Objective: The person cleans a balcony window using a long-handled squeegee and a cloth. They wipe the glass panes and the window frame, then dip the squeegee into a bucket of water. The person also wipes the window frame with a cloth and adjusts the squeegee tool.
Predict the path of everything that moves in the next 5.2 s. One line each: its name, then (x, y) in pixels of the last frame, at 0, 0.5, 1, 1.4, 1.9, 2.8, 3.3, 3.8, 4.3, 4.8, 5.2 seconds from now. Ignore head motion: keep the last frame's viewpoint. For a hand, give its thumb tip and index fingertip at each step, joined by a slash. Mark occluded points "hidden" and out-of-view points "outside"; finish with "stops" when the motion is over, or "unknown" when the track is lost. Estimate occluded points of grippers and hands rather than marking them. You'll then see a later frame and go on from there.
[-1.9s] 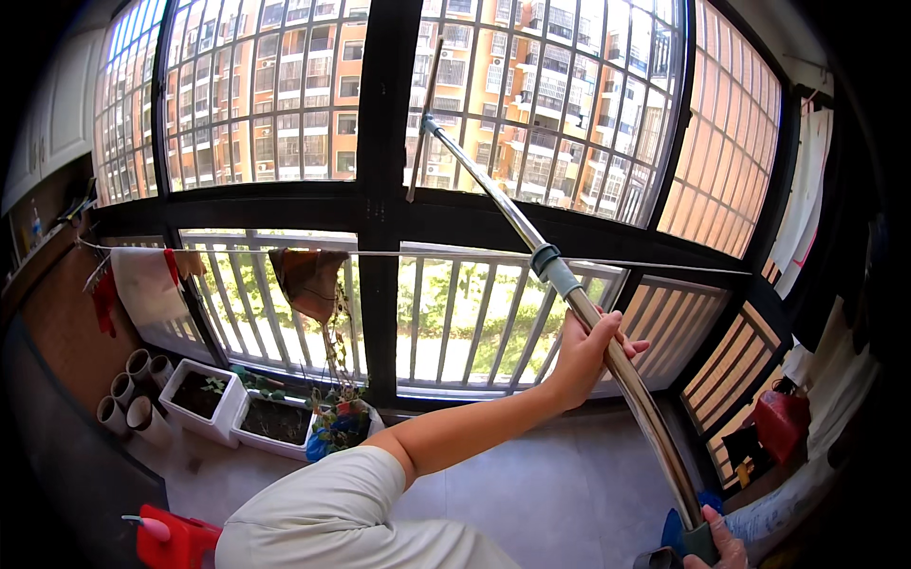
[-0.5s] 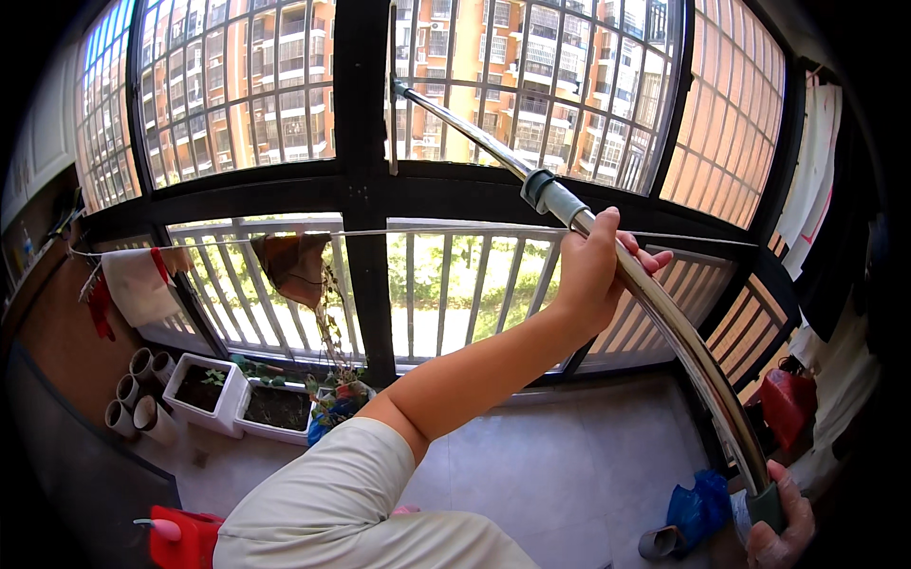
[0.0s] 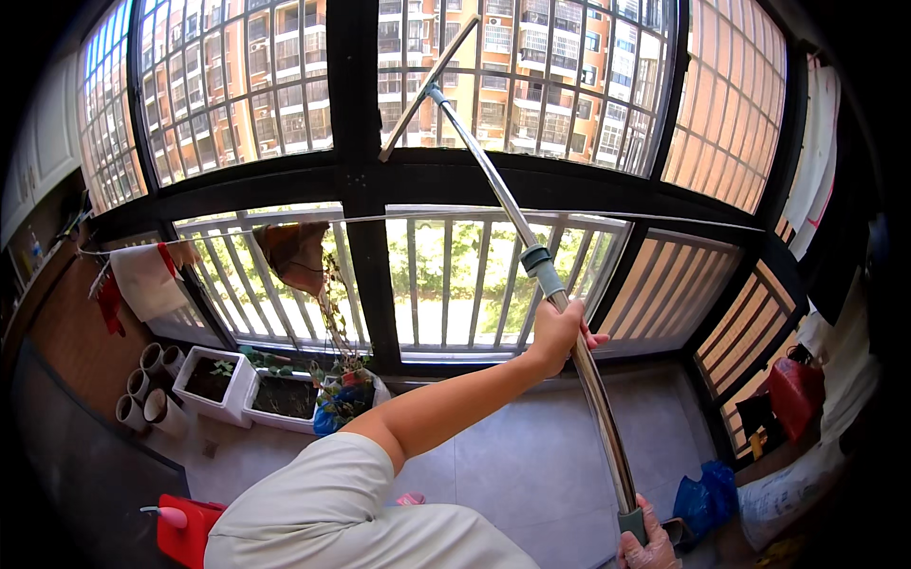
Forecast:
long-handled metal squeegee: (538, 262) (520, 304) (507, 337) (542, 288) (552, 54) (572, 154) (543, 306) (528, 348) (539, 373) (595, 404) (629, 371)
left hand: (579, 304)/(579, 320) (547, 355)/(543, 366) (526, 392)/(524, 399) (589, 350)/(579, 367) (651, 66)/(667, 93) (617, 202)/(610, 213) (556, 353)/(549, 359) (534, 397)/(529, 402) (559, 448)/(547, 441) (459, 302)/(464, 300) (381, 127)/(389, 113)
right hand: (624, 534)/(639, 495) (548, 564)/(564, 533) outside/(529, 563) outside unknown

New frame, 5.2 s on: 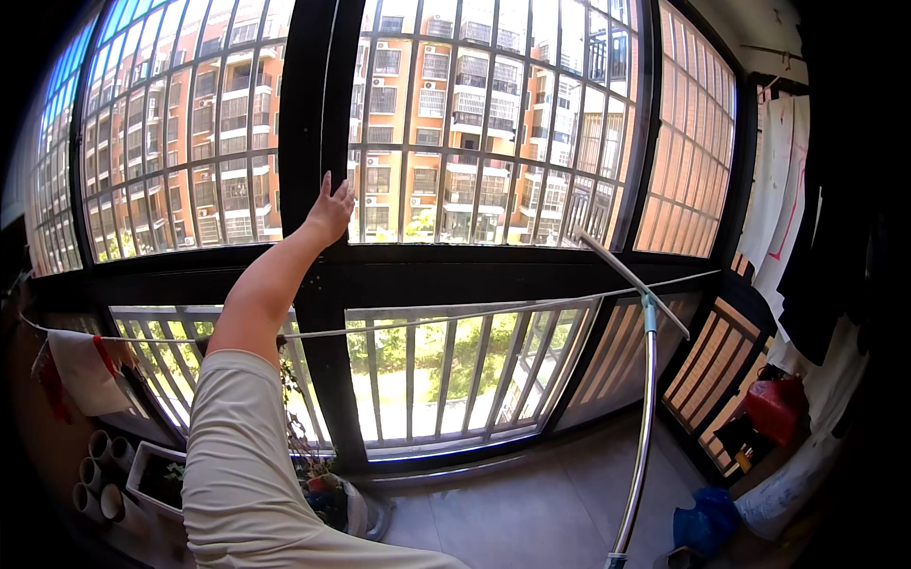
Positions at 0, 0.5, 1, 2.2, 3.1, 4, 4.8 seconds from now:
long-handled metal squeegee: (642, 462) (644, 467) (621, 477) (655, 459) (721, 488) (760, 284) (751, 261)
left hand: (341, 218)/(350, 201) (344, 208)/(349, 201) (337, 203)/(339, 198) (597, 483)/(616, 466) (721, 493)/(726, 478) (775, 311)/(775, 312) (805, 268)/(799, 243)
right hand: outside outside outside outside/(607, 563) (688, 556)/(698, 552) (778, 367)/(781, 363) (804, 330)/(803, 333)

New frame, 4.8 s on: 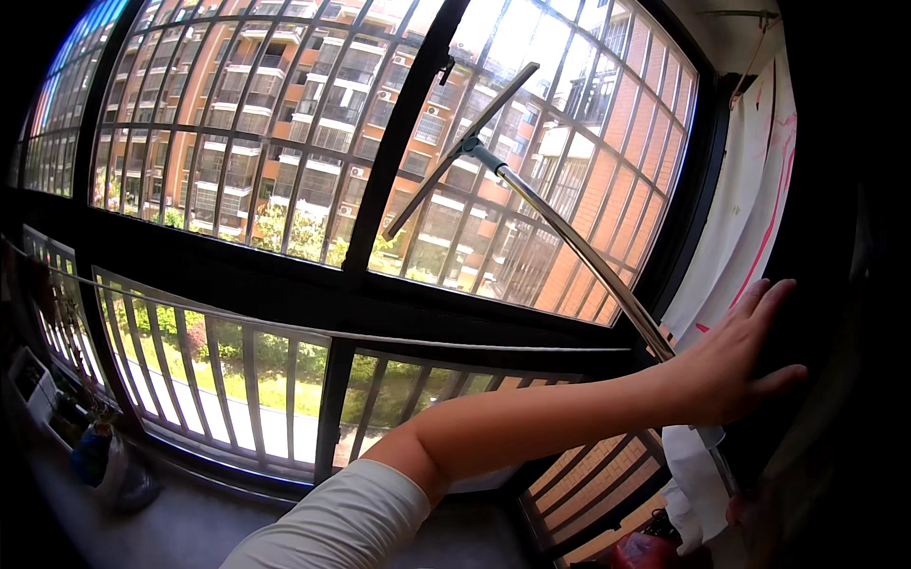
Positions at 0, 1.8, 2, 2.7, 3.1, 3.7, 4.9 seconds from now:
long-handled metal squeegee: (648, 330) (706, 181) (643, 120) (574, 63) (585, 70) (593, 130) (656, 261)
left hand: (791, 375)/(781, 290) (702, 128)/(694, 142) (664, 168)/(642, 143) (591, 46)/(576, 33) (605, 47)/(586, 43) (619, 196)/(597, 183) (670, 383)/(655, 352)
right hand: (736, 494)/(733, 495) (682, 440)/(656, 414) (656, 296)/(632, 317) (590, 176)/(551, 189) (602, 195)/(566, 233) (609, 451)/(579, 421) outside/(582, 554)

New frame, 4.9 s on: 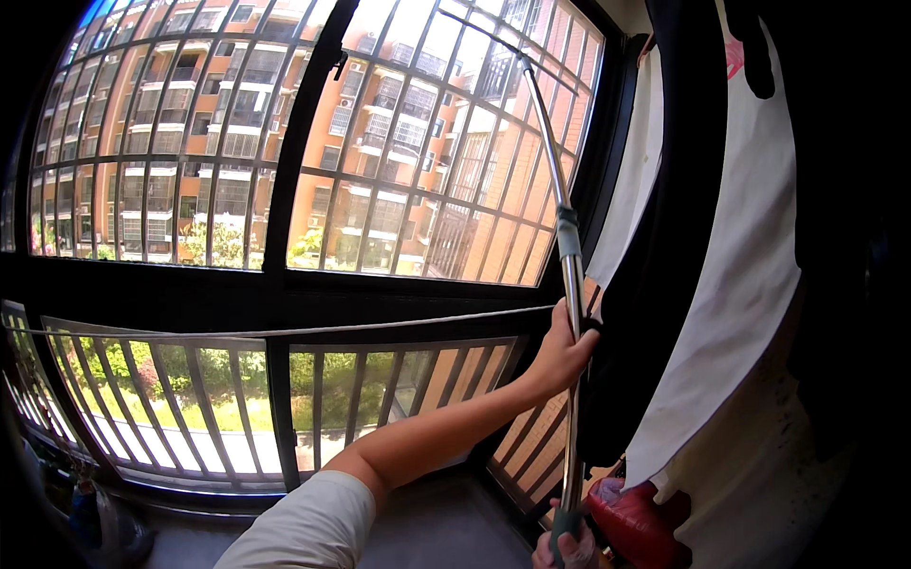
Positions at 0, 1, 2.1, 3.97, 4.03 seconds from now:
long-handled metal squeegee: (567, 222) (580, 121) (516, 409) (623, 249) (603, 239)
left hand: (600, 333)/(583, 307) (622, 147)/(618, 152) (535, 520)/(529, 519) (654, 242)/(662, 259) (656, 233)/(666, 249)
right hand: (574, 537)/(553, 509) (592, 256)/(599, 252) outside unknown

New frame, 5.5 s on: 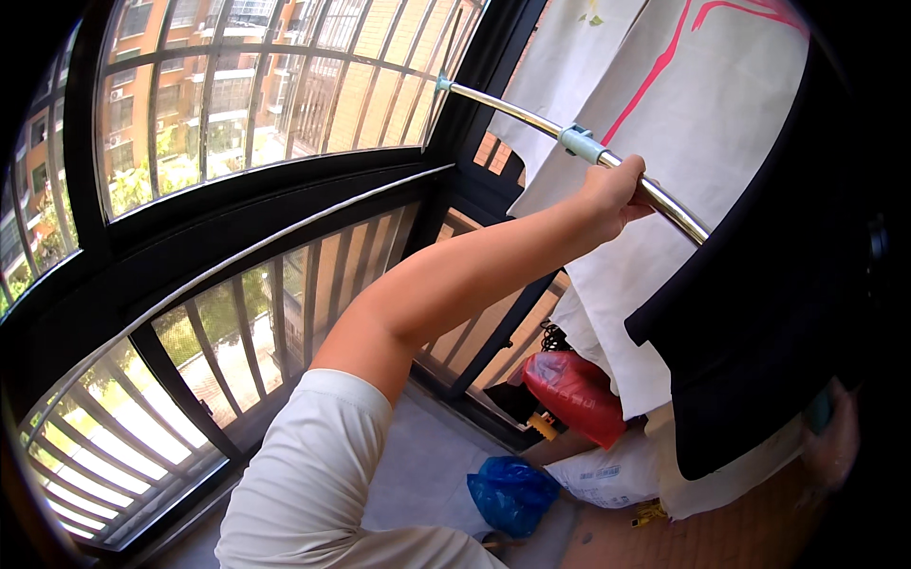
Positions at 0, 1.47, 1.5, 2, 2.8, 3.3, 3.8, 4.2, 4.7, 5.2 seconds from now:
long-handled metal squeegee: (579, 142) (520, 346) (518, 353) (481, 229) (442, 197) (400, 296) (389, 377) (417, 403) (535, 312) (527, 285)
left hand: (641, 166)/(641, 174) (561, 368)/(555, 380) (558, 368)/(550, 381) (546, 265)/(520, 272) (501, 213)/(464, 208) (454, 313)/(429, 303) (439, 400)/(421, 393) (470, 427)/(452, 421) (617, 361)/(600, 355) (617, 327)/(602, 321)
right hand: (810, 423)/(836, 380) (631, 546)/(647, 527) (622, 547)/(638, 527) (549, 546)/(544, 512) (506, 509)/(511, 490) (502, 518)/(504, 501) (510, 542)/(511, 532) (532, 554)/(533, 545) (662, 470)/(666, 456) (697, 438)/(703, 423)

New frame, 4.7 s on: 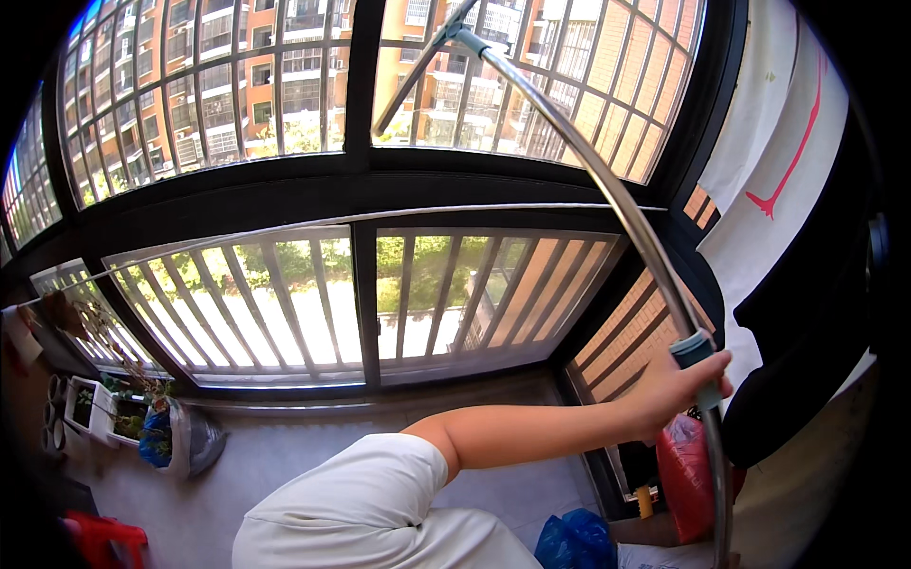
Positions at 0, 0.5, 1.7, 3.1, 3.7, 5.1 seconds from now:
long-handled metal squeegee: (683, 324) (681, 290) (596, 385) (570, 392) (556, 403) (557, 409)
left hand: (724, 353)/(716, 354) (725, 305)/(718, 305) (618, 401)/(609, 396) (591, 407)/(579, 401) (575, 419)/(565, 415) (574, 465)/(563, 455)
right hand: outside/(724, 557) (760, 544)/(774, 530) outside outside (535, 567)/(547, 561) outside/(543, 564)

